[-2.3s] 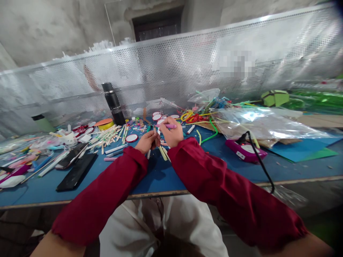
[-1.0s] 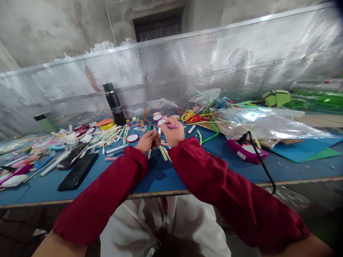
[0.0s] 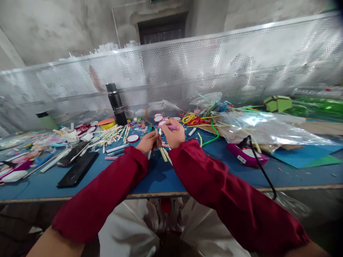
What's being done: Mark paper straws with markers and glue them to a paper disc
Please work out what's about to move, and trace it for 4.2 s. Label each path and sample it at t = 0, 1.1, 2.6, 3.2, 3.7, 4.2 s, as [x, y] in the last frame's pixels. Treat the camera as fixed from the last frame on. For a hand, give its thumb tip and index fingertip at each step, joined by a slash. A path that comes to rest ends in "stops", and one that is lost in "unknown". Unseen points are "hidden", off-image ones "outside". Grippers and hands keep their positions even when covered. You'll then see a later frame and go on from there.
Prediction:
left hand: [162, 132]/[160, 139] [165, 136]/[162, 139] [160, 139]/[162, 137] [162, 135]/[161, 139] [163, 140]/[161, 140] [163, 140]/[160, 140]
right hand: [165, 126]/[165, 130] [164, 126]/[165, 130] [167, 119]/[166, 123] [166, 120]/[167, 124] [168, 121]/[169, 123] [168, 121]/[169, 126]

